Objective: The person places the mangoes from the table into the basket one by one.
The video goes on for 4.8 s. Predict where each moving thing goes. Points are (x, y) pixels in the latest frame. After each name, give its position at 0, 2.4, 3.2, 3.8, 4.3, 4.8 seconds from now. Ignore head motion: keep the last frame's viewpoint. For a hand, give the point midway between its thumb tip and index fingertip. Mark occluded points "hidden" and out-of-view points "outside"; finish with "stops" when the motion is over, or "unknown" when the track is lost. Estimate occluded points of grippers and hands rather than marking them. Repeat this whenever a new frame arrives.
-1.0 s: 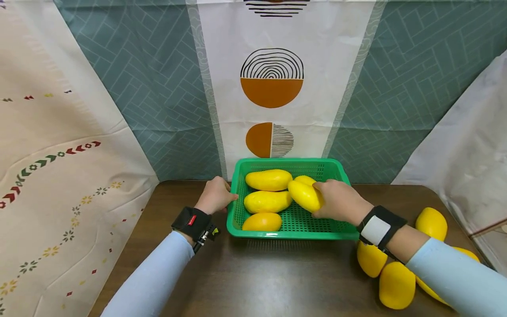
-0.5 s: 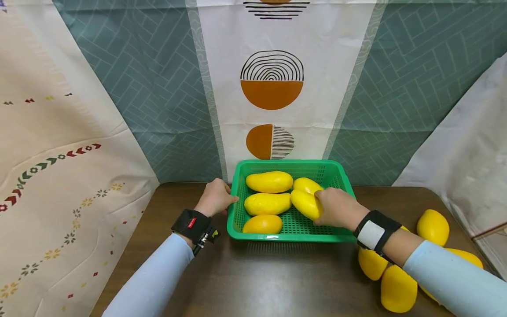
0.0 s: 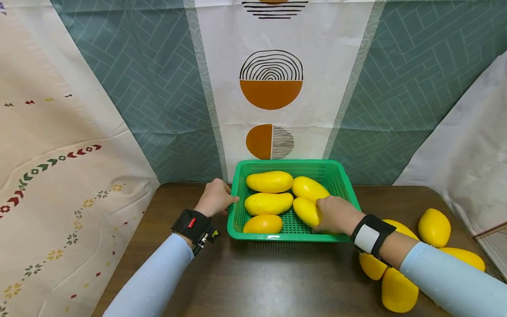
oblong golden mango: (398, 233) hidden hidden hidden (397, 221) (385, 194)

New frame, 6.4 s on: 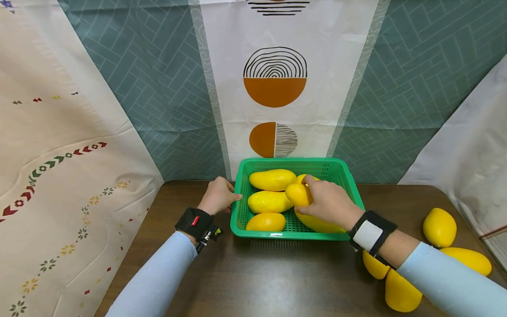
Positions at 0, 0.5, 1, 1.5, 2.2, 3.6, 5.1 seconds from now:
oblong golden mango: (305, 197) (301, 211) (299, 218) stops
right hand: (298, 198) (293, 211) (291, 219) (291, 221) (305, 206) (434, 205) unknown

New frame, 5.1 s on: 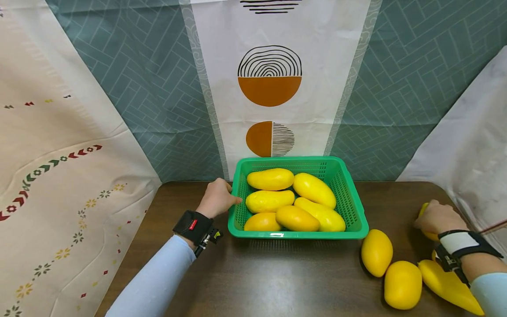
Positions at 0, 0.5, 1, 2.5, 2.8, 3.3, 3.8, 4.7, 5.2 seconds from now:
oval golden mango: hidden (427, 221) hidden (338, 164) (329, 164) (317, 169) stops

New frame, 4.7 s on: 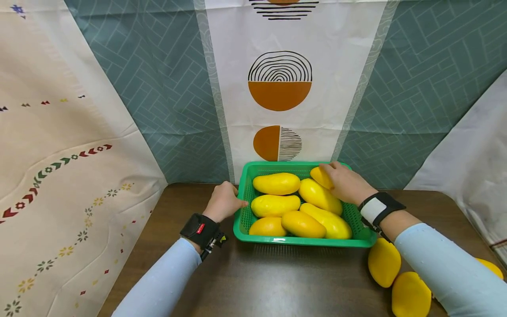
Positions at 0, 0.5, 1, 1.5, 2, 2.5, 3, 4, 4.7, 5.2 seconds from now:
oval golden mango: (384, 262) (384, 262) (384, 262) (384, 262) (384, 262) (385, 263) (385, 264) (387, 259) (392, 247) (400, 224)
right hand: (323, 178) (325, 176) (334, 175) (365, 184) (387, 219) (382, 250) (376, 255) (378, 254) (387, 240) (395, 218)

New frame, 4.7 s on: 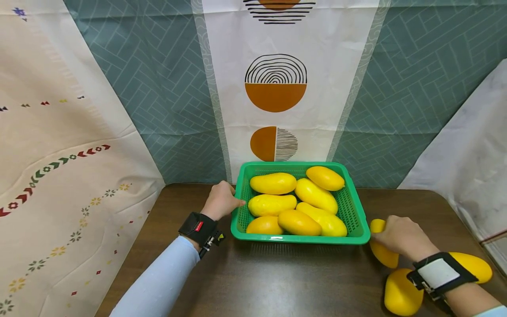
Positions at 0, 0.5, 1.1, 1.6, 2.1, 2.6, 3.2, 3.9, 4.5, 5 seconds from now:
oval golden mango: (384, 244) (393, 222) (375, 186) (354, 177) (336, 181) (328, 192) (324, 197) (324, 198) (325, 198) (328, 200)
right hand: (380, 238) (387, 215) (371, 180) (349, 172) (330, 179) (321, 191) (318, 197) (322, 198) (324, 200) (336, 197)

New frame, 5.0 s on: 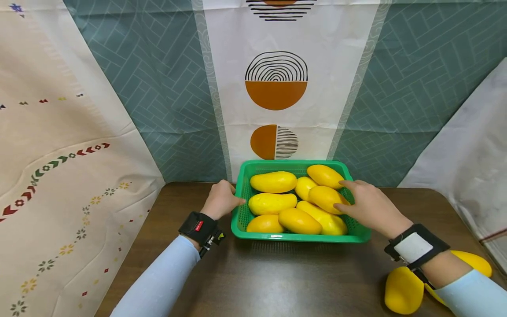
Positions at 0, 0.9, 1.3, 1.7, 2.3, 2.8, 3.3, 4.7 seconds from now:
broad golden mango: (404, 290) (404, 290) (404, 290) (402, 291) (396, 280) (402, 282) (401, 274) (329, 179)
right hand: (337, 196) (392, 238) (397, 280) (398, 293) (382, 282) (379, 273) (379, 261) (316, 173)

